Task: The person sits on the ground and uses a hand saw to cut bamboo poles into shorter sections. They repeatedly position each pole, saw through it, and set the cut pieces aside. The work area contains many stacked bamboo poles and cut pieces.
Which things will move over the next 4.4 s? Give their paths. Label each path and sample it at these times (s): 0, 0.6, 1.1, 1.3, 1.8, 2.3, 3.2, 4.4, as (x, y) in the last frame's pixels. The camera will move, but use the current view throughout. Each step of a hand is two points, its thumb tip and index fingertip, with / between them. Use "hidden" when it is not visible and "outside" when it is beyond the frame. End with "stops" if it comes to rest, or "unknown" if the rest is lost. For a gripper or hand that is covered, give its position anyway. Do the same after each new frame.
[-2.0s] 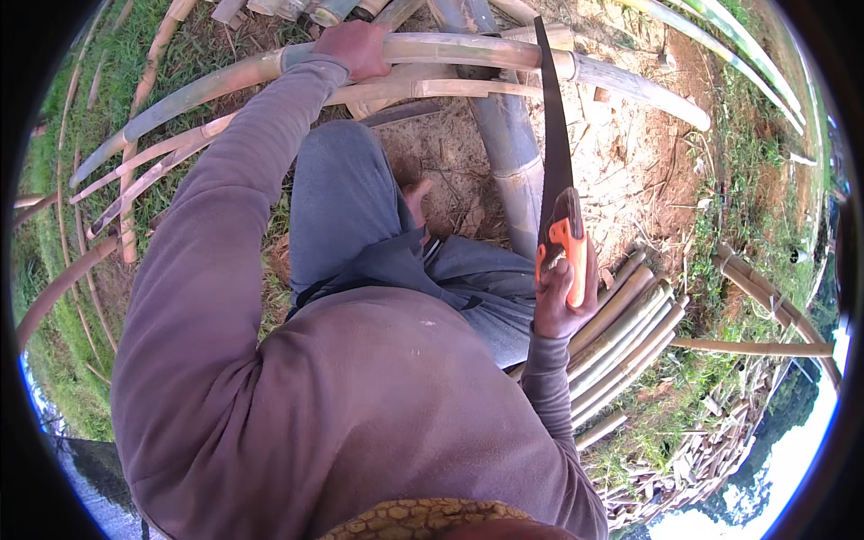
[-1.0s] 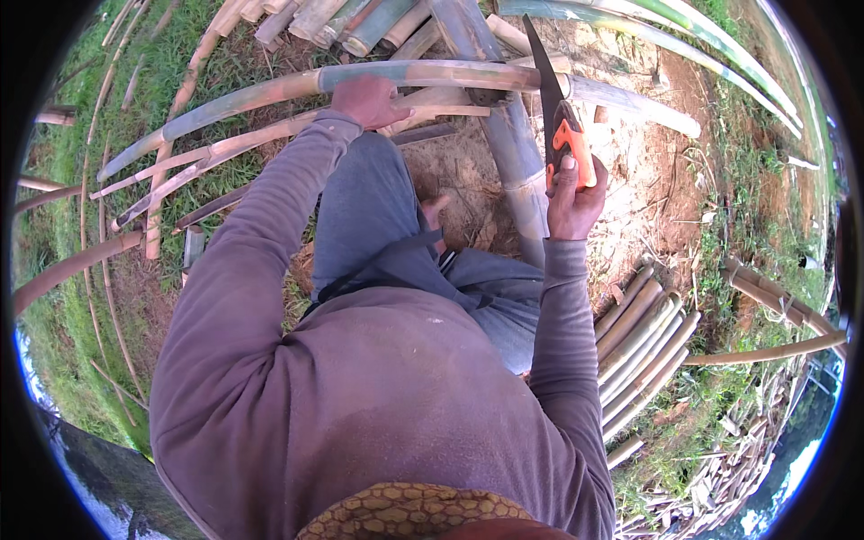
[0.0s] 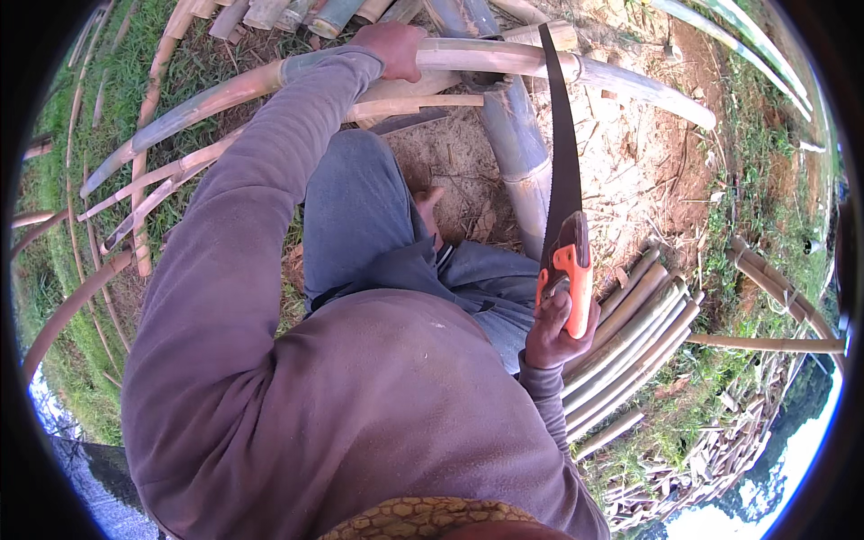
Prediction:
hand saw with orange handle: (564, 189) (562, 164) (565, 199) (569, 79) (559, 96) (566, 74) (574, 93) (566, 189)
pale bamboo pole with olive-green end: (281, 74) (285, 72) (282, 72) (283, 71) (262, 78) (277, 74) (284, 72) (260, 85)
right hand: (566, 282)/(573, 273) (566, 251)/(568, 246) (563, 298)/(573, 284) (577, 133)/(582, 137) (556, 169)/(572, 159) (570, 133)/(593, 118) (584, 162)/(599, 144) (568, 275)/(590, 251)

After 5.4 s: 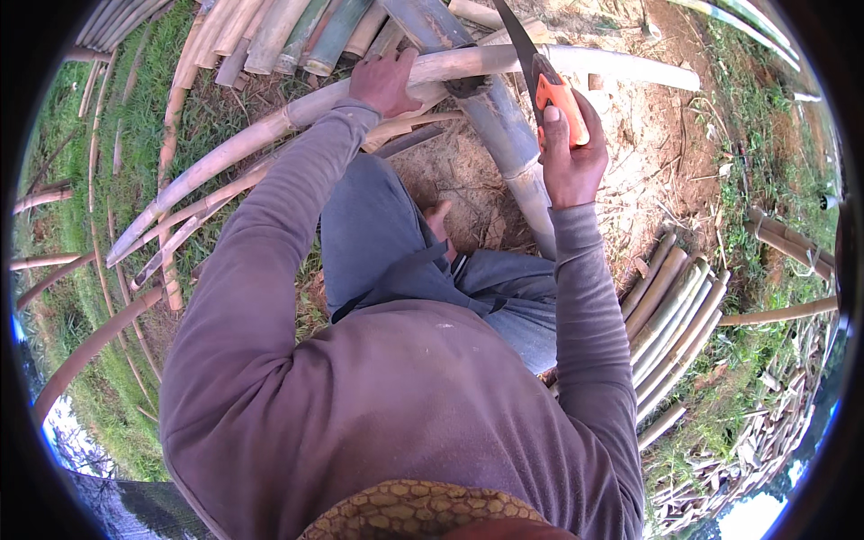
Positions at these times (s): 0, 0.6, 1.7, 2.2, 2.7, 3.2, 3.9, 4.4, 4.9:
hand saw with orange handle: (533, 63) (539, 81) (528, 54) (530, 58) (516, 31) (595, 102) (625, 156) stops
pale bamboo pole with olive-green end: (290, 116) (292, 113) (290, 116) (289, 117) (288, 114) (278, 123) (296, 122) (419, 43) (361, 61)
short pale bamboo piece: hidden hidden hidden hidden (614, 51) (564, 33) (571, 56) (656, 201) hidden
left hand: (418, 96)/(408, 59) (409, 88)/(407, 66) (406, 88)/(410, 55) (409, 88)/(413, 58) (409, 87)/(409, 57) (401, 93)/(399, 65) (406, 100)/(399, 76) (386, 79)/(375, 34) (272, 96)/(258, 103)
right hand: (548, 108)/(565, 95) (563, 141)/(574, 122) (565, 115)/(573, 98) (554, 97)/(567, 79) (535, 61)/(548, 51) (586, 168)/(617, 151) (546, 61)/(551, 74) (673, 227)/(646, 203) (694, 435)/(698, 439)

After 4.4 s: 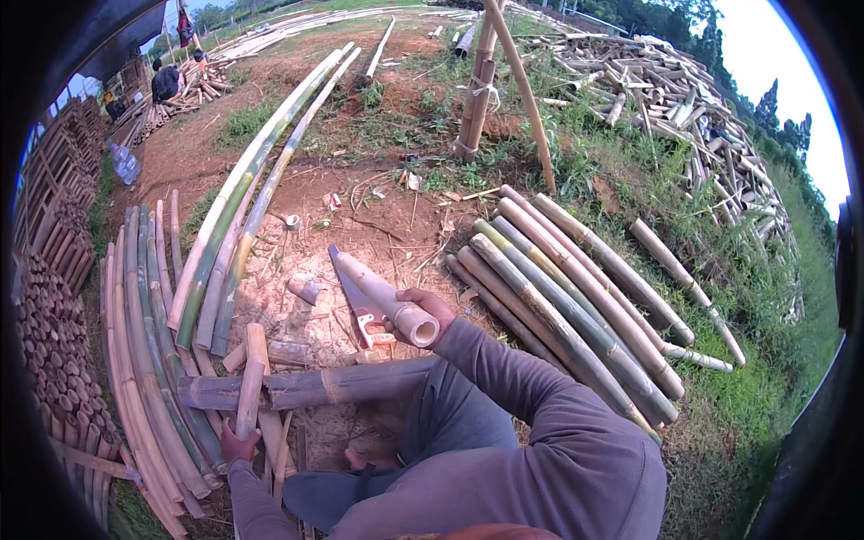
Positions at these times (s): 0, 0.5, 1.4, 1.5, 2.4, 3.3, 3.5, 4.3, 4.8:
pale bamboo pole with olive-green end: (248, 398) (242, 439) (265, 452) (278, 441) (411, 344) (488, 291) (414, 287) (325, 439) (186, 445)
short pale bamboo piece: (385, 297) (821, 152) hidden hidden hidden hidden hidden hidden hidden
left hand: (258, 435)/(226, 419) (230, 498)/(230, 509) (247, 513)/(248, 507) (258, 494)/(259, 486) (369, 419)/(356, 402) (321, 409)/(301, 398) (234, 400)/(204, 406) outside outside
right hand: (396, 293)/(382, 308) (628, 240)/(639, 229) (310, 453)/(262, 440) (300, 437)/(261, 426) (483, 350)/(472, 325) (570, 373)/(578, 341) (557, 343)/(552, 311) (312, 376)/(288, 385) (191, 411)/(170, 397)

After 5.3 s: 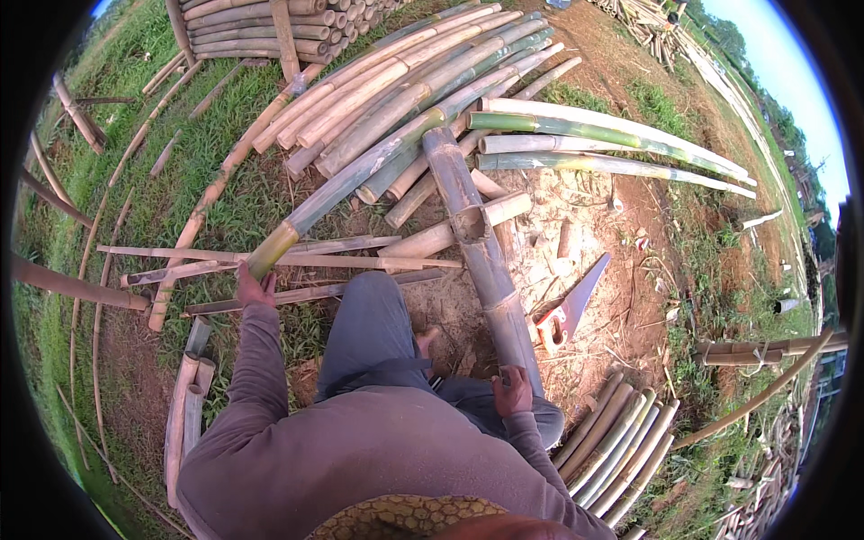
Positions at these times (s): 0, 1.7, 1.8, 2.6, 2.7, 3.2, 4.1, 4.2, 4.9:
pale bamboo pole with olive-green end: (394, 146) (450, 100) stops

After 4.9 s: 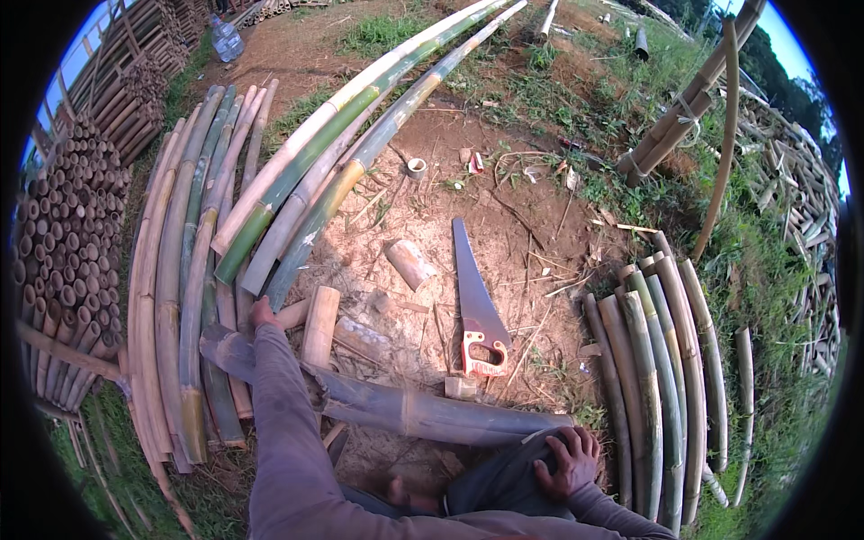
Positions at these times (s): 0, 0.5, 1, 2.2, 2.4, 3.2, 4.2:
long green bamboo pole with yellow patches: (371, 146) (396, 205) outside outside hidden outside (261, 494)
left hand: (260, 290)/(261, 293) (325, 334)/(310, 341) (338, 509)/(323, 523) unknown
right hand: (537, 467)/(550, 441) (538, 464)/(552, 438) (437, 346)/(438, 331) (388, 295)/(377, 283) (378, 321)/(368, 300) (355, 299)/(342, 304) (299, 389)/(305, 378)

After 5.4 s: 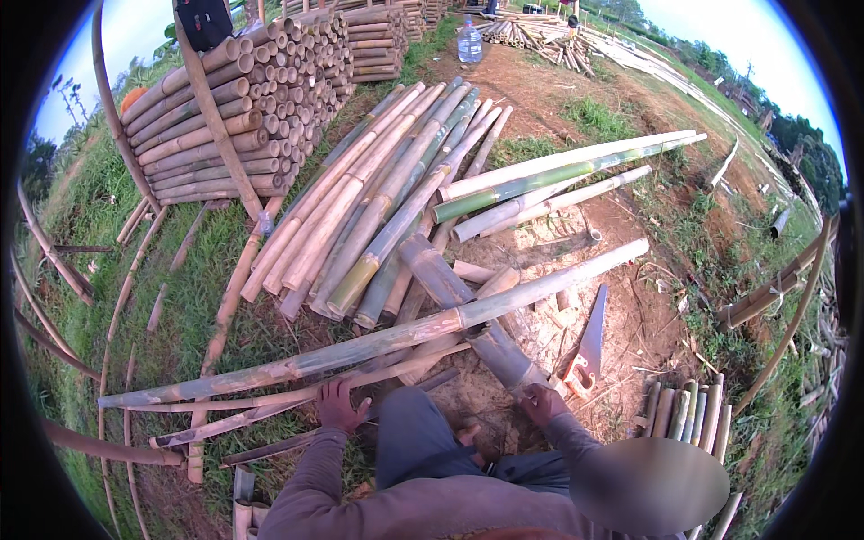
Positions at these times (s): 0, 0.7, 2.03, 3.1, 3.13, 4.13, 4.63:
thin split bamboo strip: (324, 389) (258, 524) (259, 434) (258, 413) (258, 413) (210, 382) (294, 345)
left hand: (365, 398)/(345, 374) (417, 406)/(408, 401) (280, 419)/(278, 393) (266, 420)/(264, 397) (266, 421)/(263, 397) (360, 439)/(308, 455) (351, 448)/(304, 460)
right hand: (523, 403)/(531, 393) (447, 403)/(440, 379) (387, 404)/(366, 382) (371, 397)/(353, 386) (370, 397)/(353, 386) (361, 360)/(343, 353) (355, 358)/(342, 350)

